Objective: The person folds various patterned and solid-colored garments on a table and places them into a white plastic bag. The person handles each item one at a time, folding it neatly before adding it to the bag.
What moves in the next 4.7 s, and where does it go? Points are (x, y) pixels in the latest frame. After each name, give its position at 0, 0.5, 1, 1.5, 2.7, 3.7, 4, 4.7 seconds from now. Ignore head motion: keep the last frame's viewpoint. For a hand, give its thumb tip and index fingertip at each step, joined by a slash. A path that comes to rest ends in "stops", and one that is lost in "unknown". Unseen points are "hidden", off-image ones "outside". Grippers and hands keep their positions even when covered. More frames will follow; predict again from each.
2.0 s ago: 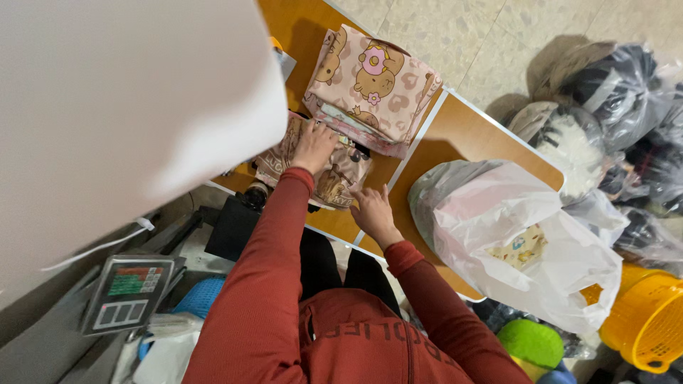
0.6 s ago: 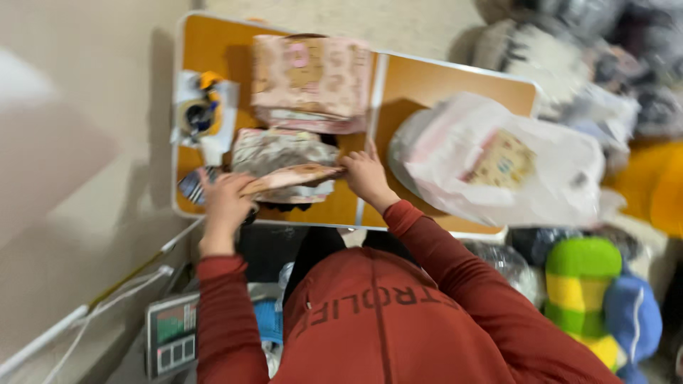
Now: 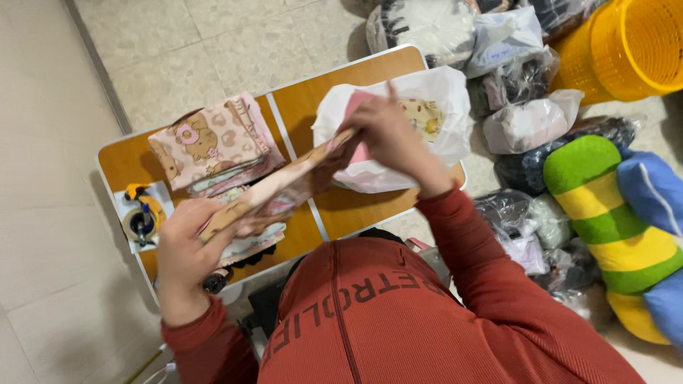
pink and brown cartoon-print garment: (280, 194) (446, 90) (438, 130) (395, 128) (377, 103) (353, 129) (355, 118) (362, 140)
white plastic bag: (397, 133) (397, 133) (397, 133) (397, 133) (397, 133) (396, 108) (393, 112) (390, 131)
left hand: (238, 220)/(227, 207) (404, 126)/(409, 111) (410, 163)/(404, 161) (375, 160)/(360, 139) (365, 141)/(351, 126) (350, 64)/(348, 66) (348, 61)/(349, 59) (344, 129)/(336, 130)
right hand: (366, 135)/(347, 132) (469, 70)/(461, 74) (443, 93)/(442, 94) (374, 92)/(374, 85) (348, 130)/(347, 107) (337, 112)/(338, 106) (353, 107)/(359, 94) (366, 179)/(349, 170)

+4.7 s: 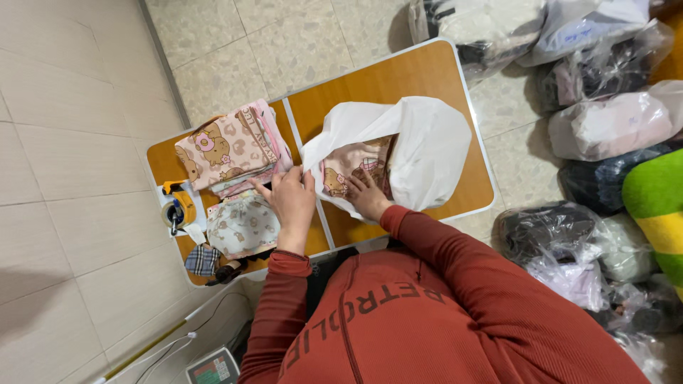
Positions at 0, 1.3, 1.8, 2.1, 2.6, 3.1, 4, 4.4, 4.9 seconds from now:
white garment with brown bear print: (241, 225) (241, 225) (241, 225) (241, 225) (241, 225) (241, 225) (241, 225) (226, 221) (232, 220)
left hand: (308, 173)/(303, 170) (312, 162)/(307, 160) (278, 206)/(250, 186) (273, 249)/(247, 229) (271, 269)/(243, 252) (220, 265)/(196, 251) (208, 244)/(200, 222) (207, 234)/(193, 217) (198, 250)/(186, 234)
right hand: (357, 206)/(343, 194) (338, 193)/(325, 186) (377, 169)/(375, 150) (349, 216)/(345, 200) (269, 262)/(257, 243) (240, 252)/(227, 232) (233, 226)/(215, 216) (209, 236)/(201, 225) (200, 223)/(206, 218)

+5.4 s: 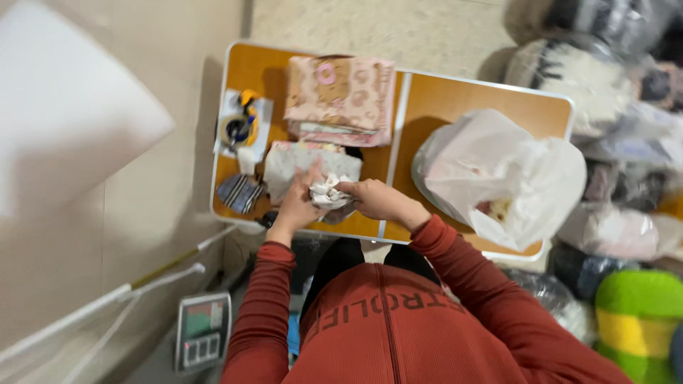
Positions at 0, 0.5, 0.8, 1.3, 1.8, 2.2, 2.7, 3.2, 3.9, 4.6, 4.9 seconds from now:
white garment with brown bear print: (330, 192) (451, 201) (578, 207) (549, 161) (482, 160) (517, 142) (508, 144) (500, 153) (504, 171) (534, 191) hidden
white plastic bag: (499, 179) (499, 179) (499, 179) (514, 162) (546, 166) (594, 163) (544, 173) (559, 164) (506, 180) (476, 168) (476, 168)
left hand: (329, 203)/(318, 168) (480, 231)/(488, 192) (588, 232)/(596, 194) (570, 186)/(577, 155) (513, 137)/(504, 122) (535, 164)/(538, 125) (486, 195)/(490, 171) (528, 148)/(518, 120) (501, 192)/(491, 178) (525, 237)/(525, 207) (484, 246)/(475, 220)
right hand: (358, 204)/(335, 187) (545, 235)/(529, 202) outside (582, 196)/(604, 160) (613, 215)/(641, 185) (588, 203)/(606, 176) (505, 173)/(527, 154) (487, 180)/(501, 130) (492, 207)/(517, 174) (537, 203)/(556, 171) (503, 237)/(526, 198)

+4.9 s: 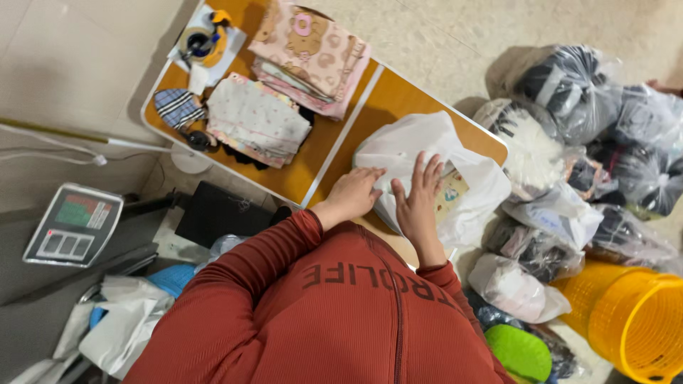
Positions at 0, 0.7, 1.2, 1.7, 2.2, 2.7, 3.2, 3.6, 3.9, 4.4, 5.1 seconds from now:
pale grey garment with tiny print: (257, 119) (257, 119) (257, 119) (262, 117) (258, 125) (261, 113) (382, 150) (415, 141) (405, 156) (419, 196) (398, 191)
white plastic bag: (432, 179) (432, 179) (432, 179) (432, 179) (432, 179) (432, 179) (432, 179) (432, 179) (432, 179) (432, 179) (423, 156)
left hand: (380, 193)/(383, 169) (272, 154)/(269, 134) (246, 107)/(249, 93) (231, 58)/(242, 45) (215, 68)/(225, 60) (223, 67)/(227, 61) (384, 127)/(371, 119) (425, 139)/(425, 127) (419, 156)/(415, 148) (429, 187)/(429, 188) (413, 180)/(410, 176)
right hand: (394, 181)/(424, 153) (282, 165)/(286, 144) (269, 123)/(276, 114) (274, 100)/(287, 76) (267, 101)/(274, 94) (288, 87)/(295, 77) (450, 135)/(458, 117) (485, 138)/(493, 126) (468, 148)/(467, 145) (477, 166)/(479, 171) (442, 207)/(440, 209)

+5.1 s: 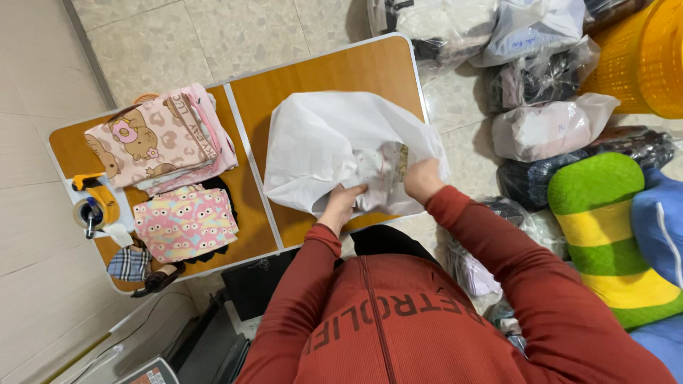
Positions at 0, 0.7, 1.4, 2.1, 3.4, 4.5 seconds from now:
pale grey garment with tiny print: (369, 176) (369, 162) (369, 166) (369, 172) (374, 170) (375, 158)
left hand: (364, 187)/(360, 180) (376, 191)/(363, 177) (343, 188)/(323, 151) (373, 235)/(369, 215) (370, 240)/(368, 238) (344, 182)/(316, 152)
right hand: (412, 179)/(412, 180) (392, 144)/(391, 143) (368, 203)/(368, 178) (375, 197)/(361, 163) (392, 195)/(396, 150) (376, 144)/(390, 112)

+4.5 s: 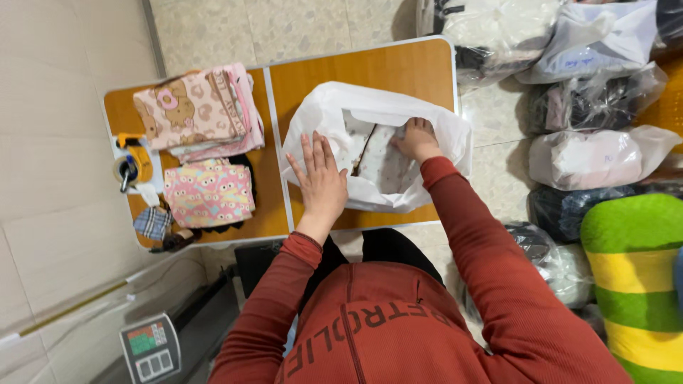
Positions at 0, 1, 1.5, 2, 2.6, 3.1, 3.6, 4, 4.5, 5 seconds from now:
pink garment with cartoon eyes: (208, 193) (208, 193) (208, 193) (208, 193) (208, 193) (192, 184) (216, 183) (209, 198) (224, 206) (324, 150)
white plastic bag: (376, 147) (362, 144) stops
left hand: (346, 172)/(322, 137) (309, 224)/(283, 195) (229, 243)/(200, 225) (188, 216)/(178, 194) (192, 207)/(193, 190) (181, 212)/(166, 191) (171, 213)/(175, 197) (141, 218)/(144, 205) (147, 222)/(155, 218) (254, 161)/(263, 152)
right hand: (389, 143)/(410, 114) (304, 219)/(312, 175) (239, 244)/(225, 209) (212, 220)/(200, 195) (204, 213)/(196, 186) (192, 200)/(176, 189) (215, 194)/(209, 189) (201, 200)/(203, 192) (217, 207)/(217, 201) (359, 161)/(359, 150)

